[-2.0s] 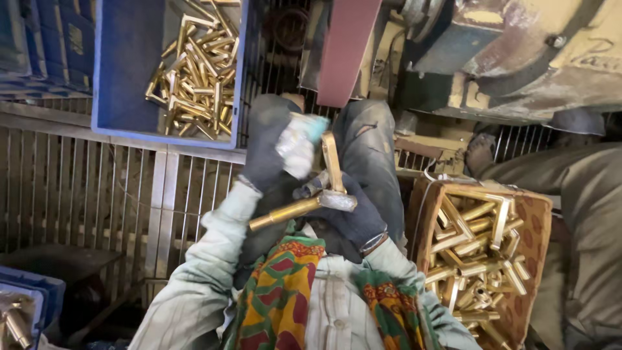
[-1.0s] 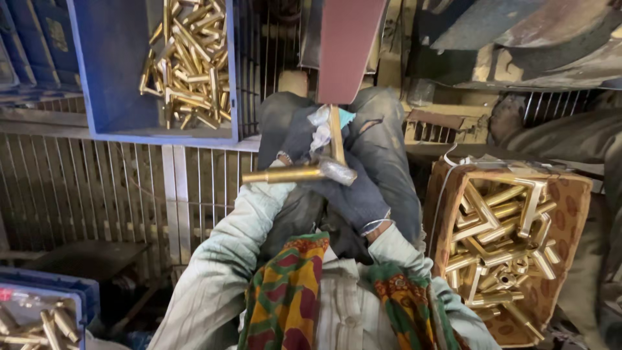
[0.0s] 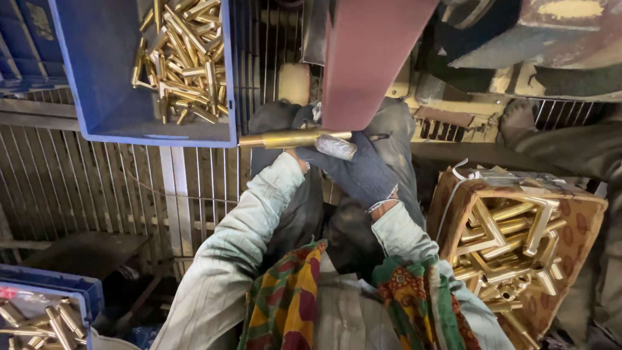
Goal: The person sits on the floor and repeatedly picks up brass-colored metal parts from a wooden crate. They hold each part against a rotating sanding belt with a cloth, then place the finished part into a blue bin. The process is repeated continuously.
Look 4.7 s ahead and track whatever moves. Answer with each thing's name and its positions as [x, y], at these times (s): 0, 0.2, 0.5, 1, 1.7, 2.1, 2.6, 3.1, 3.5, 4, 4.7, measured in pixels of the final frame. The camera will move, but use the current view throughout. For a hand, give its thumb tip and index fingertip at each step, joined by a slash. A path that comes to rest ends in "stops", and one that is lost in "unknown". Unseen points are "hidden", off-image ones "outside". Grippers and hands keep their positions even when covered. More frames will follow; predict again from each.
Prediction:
L-shaped brass handle: [313, 138] [302, 133] [300, 125] [303, 125] [325, 160] [352, 232] [363, 208] [365, 150] [369, 129] [362, 119] [348, 119]
crumpled white and teal cloth: [317, 114] [316, 109] [316, 102] [315, 99] [330, 130] [324, 215] [316, 200] [315, 169] [326, 151] [324, 148] [298, 148]
left hand: [339, 118]/[349, 118] [338, 115]/[347, 115] [337, 107]/[347, 106] [341, 99]/[352, 97] [336, 122]/[352, 117] [318, 193]/[333, 176] [309, 180]/[315, 152] [325, 154]/[328, 135] [330, 131]/[335, 126] [321, 131]/[326, 129] [295, 129]/[303, 123]
right hand: [308, 156]/[318, 134] [308, 148]/[321, 127] [308, 136]/[311, 123] [320, 129]/[316, 107] [320, 189]/[320, 164] [347, 277]/[346, 239] [375, 237]/[355, 218] [370, 172]/[372, 156] [371, 145]/[368, 141] [371, 136]/[368, 128] [338, 129]/[340, 123]

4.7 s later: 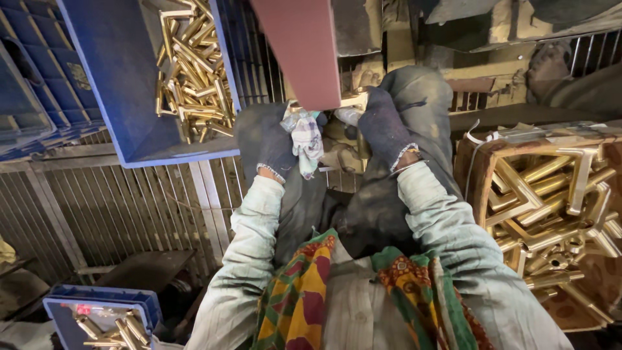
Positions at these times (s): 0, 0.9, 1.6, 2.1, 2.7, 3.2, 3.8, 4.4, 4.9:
L-shaped brass handle: [348, 102] [326, 139] [330, 123] [328, 117] [328, 111] [329, 107] [342, 104] [342, 169] [334, 149]
crumpled white and teal cloth: [306, 140] [292, 175] [312, 172] [313, 161] [310, 147] [306, 141] [307, 128] [303, 192] [301, 180]
left hand: [300, 122]/[307, 115] [282, 136]/[289, 124] [297, 147]/[293, 134] [295, 132]/[295, 123] [286, 118]/[287, 111] [284, 101]/[294, 101] [290, 82]/[299, 93] [289, 149]/[298, 144] [286, 142]/[287, 130]
right hand: [338, 112]/[340, 106] [335, 153]/[346, 132] [334, 130]/[333, 119] [336, 121]/[332, 113] [333, 119]/[330, 109] [327, 118]/[328, 112] [326, 116]/[328, 113] [354, 199]/[366, 176] [347, 169]/[360, 142]

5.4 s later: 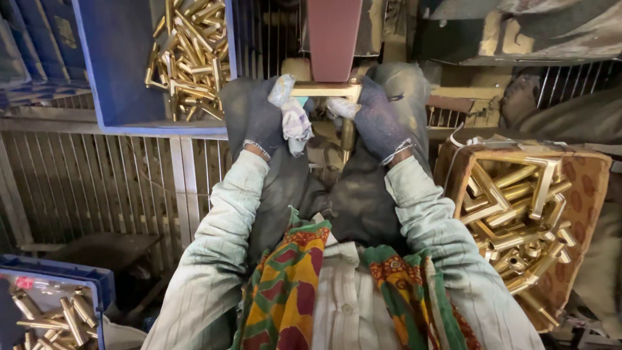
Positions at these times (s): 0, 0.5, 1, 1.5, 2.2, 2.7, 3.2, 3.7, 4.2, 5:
L-shaped brass handle: [328, 90] [328, 87] [344, 112] [364, 94] [361, 87] [356, 94] [357, 87] [356, 85] [353, 87] [337, 97]
crumpled white and teal cloth: [295, 124] [299, 118] [309, 143] [327, 123] [328, 121] [324, 126] [321, 122] [316, 121] [313, 123] [304, 131]
left hand: [287, 84]/[293, 78] [294, 72]/[299, 85] [300, 107]/[302, 93] [332, 99]/[336, 97] [323, 98]/[327, 91] [325, 98]/[326, 101] [320, 91]/[322, 92] [313, 91]/[315, 86] [307, 88]/[305, 82] [297, 104]/[295, 92]
right hand: [331, 102]/[329, 96] [331, 90]/[328, 89] [349, 123]/[365, 104] [370, 105]/[377, 97] [363, 95]/[365, 87] [362, 101]/[365, 88] [357, 94]/[360, 89] [351, 95]/[352, 85] [358, 91]/[358, 79] [340, 100]/[345, 93]

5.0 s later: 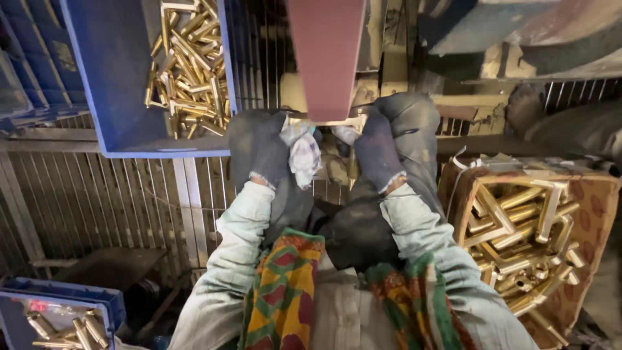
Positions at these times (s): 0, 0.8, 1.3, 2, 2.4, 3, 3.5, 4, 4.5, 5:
L-shaped brass handle: [335, 122] [327, 115] [327, 193] [217, 129] hidden hidden hidden hidden hidden hidden
crumpled white and teal cloth: [303, 156] [300, 144] [293, 228] [226, 185] [213, 148] [231, 161] [225, 165] [307, 184] [295, 179] [197, 176]
left hand: [296, 128]/[293, 116] [287, 109]/[288, 96] [295, 199]/[301, 176] [166, 161]/[189, 152] [194, 124]/[189, 129] [216, 135]/[215, 133] [231, 154]/[224, 146] [302, 177]/[309, 145] [299, 172]/[298, 142] [246, 161]/[225, 135]
right hand: [339, 128]/[343, 119] [327, 118]/[326, 112] [340, 192]/[349, 174] [339, 173]/[354, 153] [335, 170]/[347, 153] [330, 172]/[341, 150] [316, 178]/[327, 158] [321, 187]/[314, 159] [326, 166]/[326, 144] [388, 165]/[415, 147]

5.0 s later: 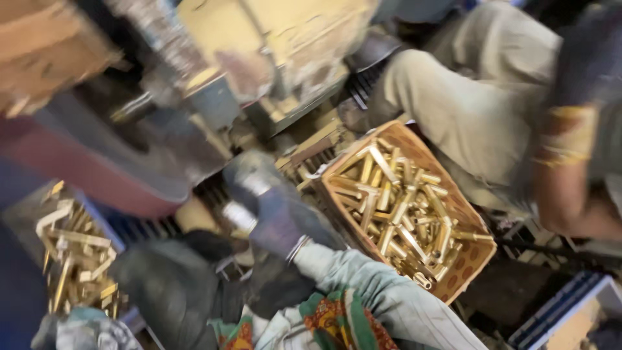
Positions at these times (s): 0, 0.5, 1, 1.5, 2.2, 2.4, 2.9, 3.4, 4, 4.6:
crumpled white and teal cloth: [95, 332] [134, 327] [138, 327] [126, 319] [228, 268] [225, 268] [224, 266] [222, 268] [218, 269] [216, 267]
left hand: [138, 288]/[109, 281] [126, 317]/[114, 319] [137, 313]/[111, 318] [129, 310]/[119, 305] [232, 260]/[235, 252] [228, 255]/[233, 253] [224, 256]/[221, 247] [221, 256]/[221, 248] [218, 255]/[219, 251] [214, 252]/[216, 251]
right hand: [237, 208]/[248, 185] [261, 173]/[274, 156] [256, 175]/[268, 157] [288, 200]/[295, 189] [396, 252]/[403, 252] [399, 270]/[405, 268] [412, 277]/[415, 273] [407, 272]/[409, 271] [452, 261]/[459, 264] [440, 262]/[441, 266]

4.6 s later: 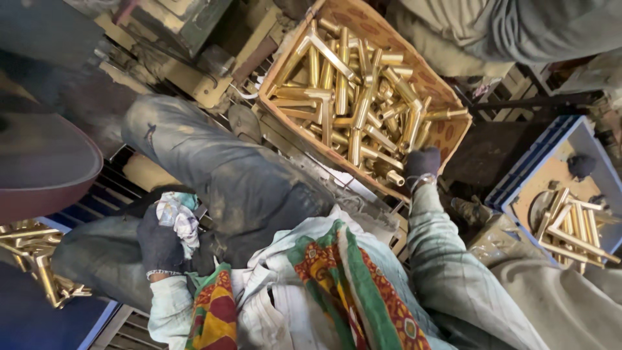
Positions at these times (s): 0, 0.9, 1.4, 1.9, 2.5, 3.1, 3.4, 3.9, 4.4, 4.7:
crumpled white and teal cloth: [180, 218] [187, 214] [141, 284] [122, 275] [83, 262] [127, 205] [135, 191] [139, 184] [131, 179] [126, 179]
L-shaped brass handle: hidden [271, 158] [183, 229] [162, 214] [162, 209] [170, 208] [164, 200] [162, 193] [133, 203] [118, 199]
left hand: [171, 205]/[175, 202] [186, 211]/[200, 214] [102, 275]/[108, 254] [100, 266]/[95, 254] [86, 260]/[65, 256] [110, 192]/[107, 174] [114, 180]/[115, 162] [119, 169]/[124, 154] [136, 162]/[145, 149] [136, 160]/[145, 146]
right hand: [416, 144]/[418, 148] [279, 164]/[280, 123] [198, 205]/[187, 190] [186, 230]/[169, 209] [177, 235]/[154, 213] [173, 214]/[160, 215] [162, 232]/[157, 221] [162, 230]/[153, 194] [108, 226]/[110, 191] [82, 225]/[87, 198]

